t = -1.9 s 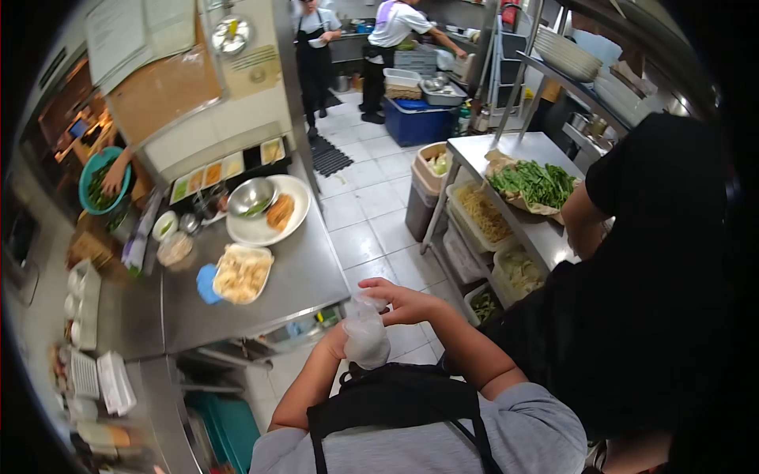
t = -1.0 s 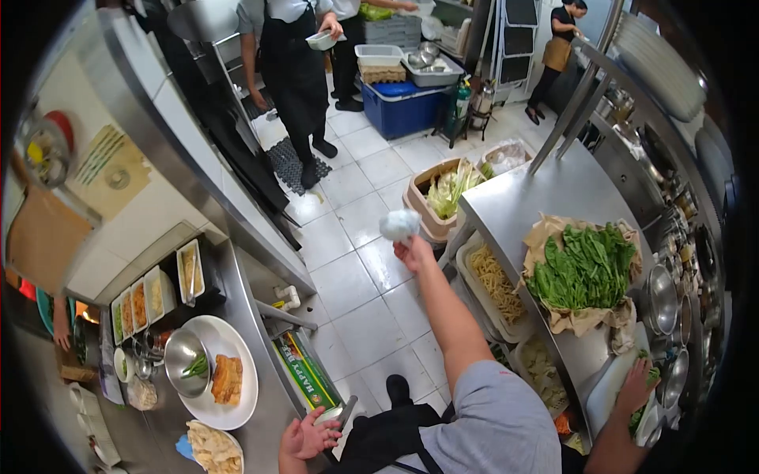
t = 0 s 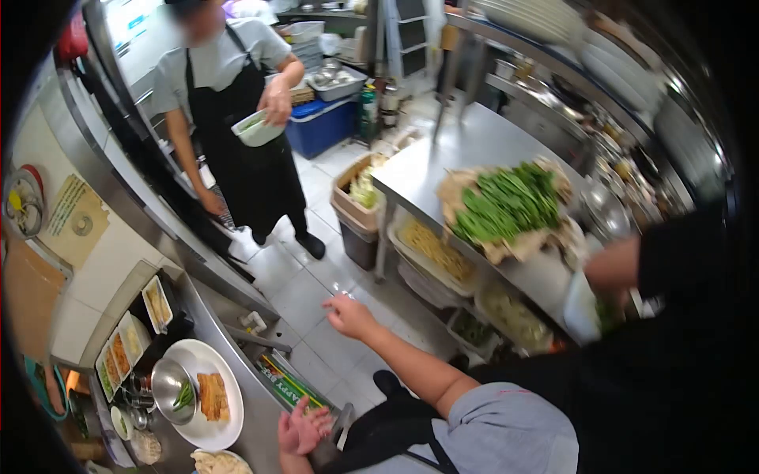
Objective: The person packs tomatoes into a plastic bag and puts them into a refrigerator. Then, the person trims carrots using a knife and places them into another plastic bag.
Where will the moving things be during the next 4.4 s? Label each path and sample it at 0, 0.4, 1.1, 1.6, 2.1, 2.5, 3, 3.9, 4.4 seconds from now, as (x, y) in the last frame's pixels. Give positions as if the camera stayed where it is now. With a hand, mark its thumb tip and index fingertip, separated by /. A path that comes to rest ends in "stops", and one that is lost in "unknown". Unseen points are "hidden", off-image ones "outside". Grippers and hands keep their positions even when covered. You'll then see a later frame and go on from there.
left hand: (282, 412)/(306, 398) (284, 398)/(299, 388) outside outside (630, 459)/(631, 453) (634, 444)/(635, 438) (638, 456)/(638, 451) unknown
right hand: (330, 315)/(325, 307) outside outside outside unknown

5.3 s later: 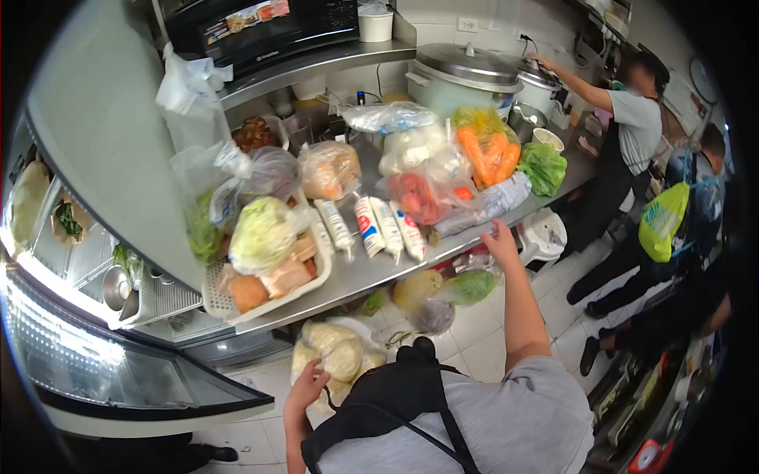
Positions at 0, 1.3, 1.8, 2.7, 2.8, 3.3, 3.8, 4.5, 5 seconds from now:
clear bag of tomatoes: (425, 196) (377, 219) (398, 205) (411, 208) (403, 209) (411, 209) (423, 212) (424, 170) (380, 229)
left hand: (330, 375)/(321, 360) (366, 119)/(367, 122) (410, 198)/(389, 182) (395, 192)/(393, 178) (400, 193)/(394, 182) (405, 189)/(401, 181) (415, 182)/(419, 170) (398, 147)/(399, 145) (372, 182)/(372, 178)
right hand: (480, 237)/(492, 222) (363, 168)/(358, 160) (358, 225)/(354, 216) (411, 173)/(399, 155) (422, 190)/(411, 167) (418, 138)/(414, 125) (451, 167)/(447, 165) (399, 161)/(387, 163) (385, 187)/(383, 198)

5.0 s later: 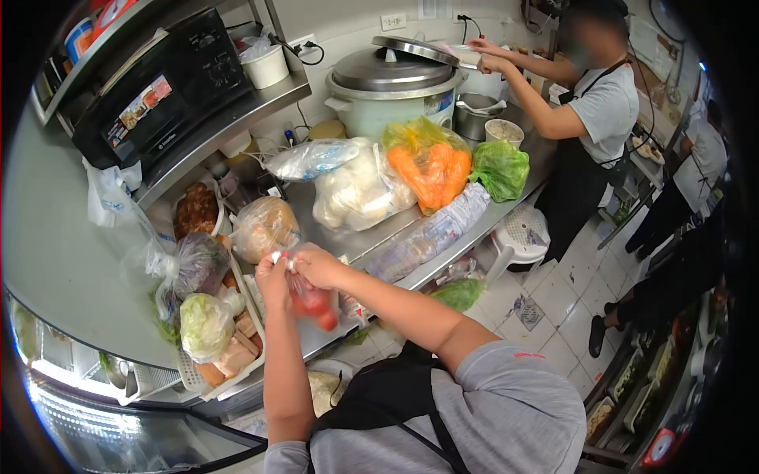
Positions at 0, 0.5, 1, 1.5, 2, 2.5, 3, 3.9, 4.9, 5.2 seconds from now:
clear bag of tomatoes: (312, 296) (323, 299) (319, 302) (323, 302) (319, 304) (322, 289) (279, 361) outside hidden (24, 300)
glass refrigerator door: (119, 433) (119, 433) (119, 433) (119, 433) (119, 433) (119, 433) (119, 433) (108, 441) (77, 435) (72, 419)
left hand: (284, 258)/(282, 254) (300, 274)/(296, 272) (297, 275)/(295, 270) (296, 279)/(294, 278) (296, 278)/(288, 274) (302, 289)/(295, 281) (247, 388)/(243, 379) (151, 455)/(141, 444) outside outside
right hand: (295, 263)/(297, 274) (299, 263)/(299, 267) (299, 271)/(290, 268) (303, 278)/(304, 275) (300, 279)/(292, 278) (289, 287)/(283, 282) (316, 344)/(296, 321) outside/(188, 472) unknown

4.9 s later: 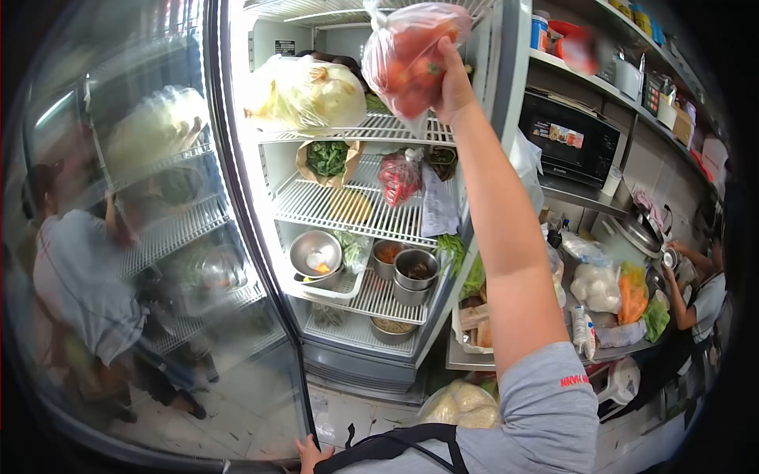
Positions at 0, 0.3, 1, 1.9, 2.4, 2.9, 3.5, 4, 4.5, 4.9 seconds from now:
clear bag of tomatoes: (412, 57) (389, 90) (391, 86) (391, 86) hidden hidden hidden hidden hidden hidden
glass refrigerator door: (160, 237) (163, 220) (250, 320) stops
large bag of yellow noodles: (460, 409) (460, 409) (460, 409) (466, 425) (454, 424) (489, 416) (488, 408) stops
newspaper-wrapped bundle of greens: (620, 335) (620, 335) (620, 335) (620, 335) (620, 335) (620, 335) (620, 335) (611, 339) (597, 325) (590, 332)
white tofu tube with red label: (588, 335) (588, 335) (588, 335) (588, 335) (588, 335) (588, 335) (588, 335) (576, 313) (578, 321) (579, 326)
white tofu tube with blue print: (578, 326) (578, 326) (578, 326) (578, 326) (578, 326) (578, 326) (578, 326) (565, 305) stops
left hand: (333, 448)/(307, 436) (310, 444)/(289, 436) (310, 448)/(294, 440) (454, 435)/(443, 426) (433, 450)/(421, 453) (500, 407)/(489, 404) (584, 360)/(577, 349) (582, 327)/(575, 309) stops
right hand: (444, 44)/(417, 50) (401, 85)/(416, 79) (626, 310)/(646, 300) outside outside (587, 460)/(585, 458) (632, 348)/(635, 334) (627, 338)/(627, 324) (617, 318)/(618, 302) (597, 257)/(602, 240)

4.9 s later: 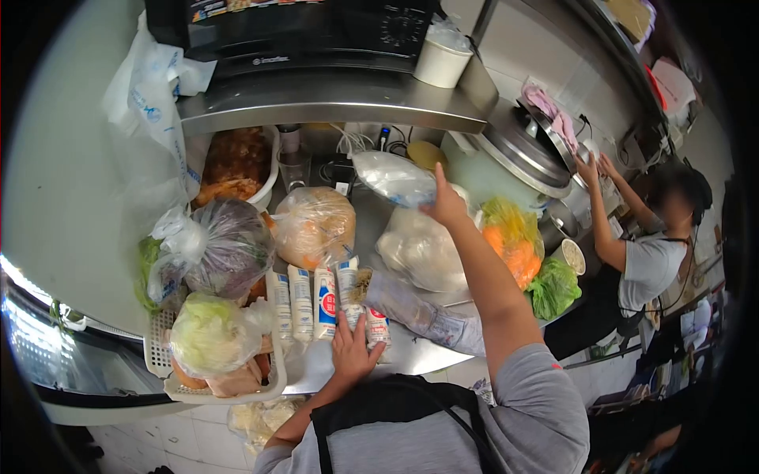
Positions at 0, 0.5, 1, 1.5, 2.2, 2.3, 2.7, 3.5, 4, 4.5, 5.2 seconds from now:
white plastic bag with blue print: (397, 179) (460, 151) (416, 157) (432, 152) stops
black power adapter: (339, 177) (339, 177) (339, 177) (342, 168) (325, 162) (333, 160) (335, 166) (335, 166) hidden hidden hidden
clear bag of white vegetables: (421, 249) (421, 249) (421, 249) (421, 249) (421, 249) (421, 249) (421, 249) (428, 233) (415, 204) stops
yellow bag of carrots: (512, 242) (512, 242) (512, 242) (512, 242) (512, 242) (512, 242) (512, 242) (512, 242) (512, 242) (512, 252) (537, 256)
left hand: (382, 345)/(361, 316) (384, 345)/(364, 316) (384, 344)/(365, 314) (385, 341)/(367, 315) (383, 341)/(366, 315) (385, 342)/(365, 314) (380, 343)/(366, 315) (461, 239)/(462, 229) (414, 210)/(416, 195) (503, 255)/(496, 245) (504, 284)/(500, 260)
right hand: (423, 202)/(438, 170) (474, 138)/(478, 133) (405, 165)/(426, 142) (332, 178)/(347, 165) (321, 174)/(339, 156) (328, 170)/(345, 155) (498, 245)/(498, 235) (468, 260)/(451, 263) (436, 258)/(420, 263) (516, 267)/(524, 253) (559, 285)/(573, 261)

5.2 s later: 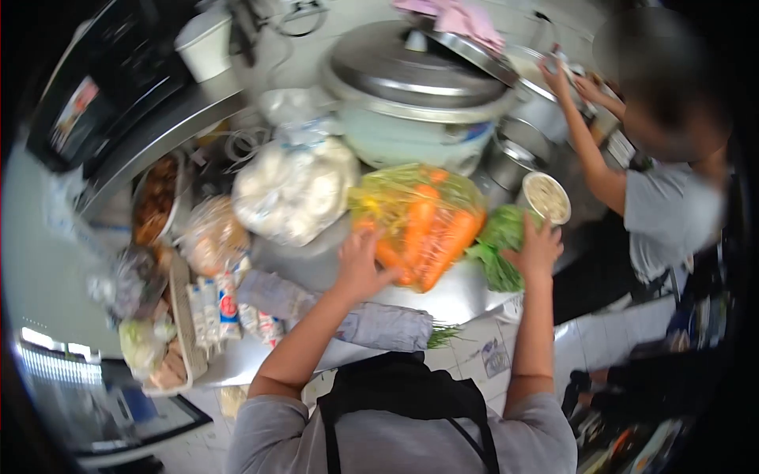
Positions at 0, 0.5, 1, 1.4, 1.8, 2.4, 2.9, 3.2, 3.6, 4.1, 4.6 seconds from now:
newspaper-wrapped bundle of greens: (338, 312) (331, 232) (194, 225) (193, 239) stops
yellow bag of carrots: (419, 225) (380, 242) (380, 242) (402, 229) (434, 218) (442, 222) (448, 234) (432, 242) (423, 244) (405, 240) (388, 248)
green bag of lettuce: (504, 246) (519, 261) (291, 274) (285, 275) stops
left hand: (393, 267)/(381, 235) (297, 261)/(282, 238) (216, 234)/(182, 211) (318, 249)/(313, 223) (433, 234)/(433, 220) (428, 223)/(425, 221) (357, 156)/(352, 157) (327, 183)/(324, 183) (352, 221)/(329, 193) (146, 250)/(142, 225) (84, 234)/(77, 243)
right hand: (507, 250)/(526, 212) (565, 265)/(575, 232) (318, 296)/(337, 266) (405, 262)/(414, 244) (438, 247)/(446, 228) (446, 254)/(451, 250) (489, 296)/(497, 295) (491, 305)/(499, 303) (462, 317)/(471, 311) (462, 292)/(484, 271) (400, 316)/(431, 298)

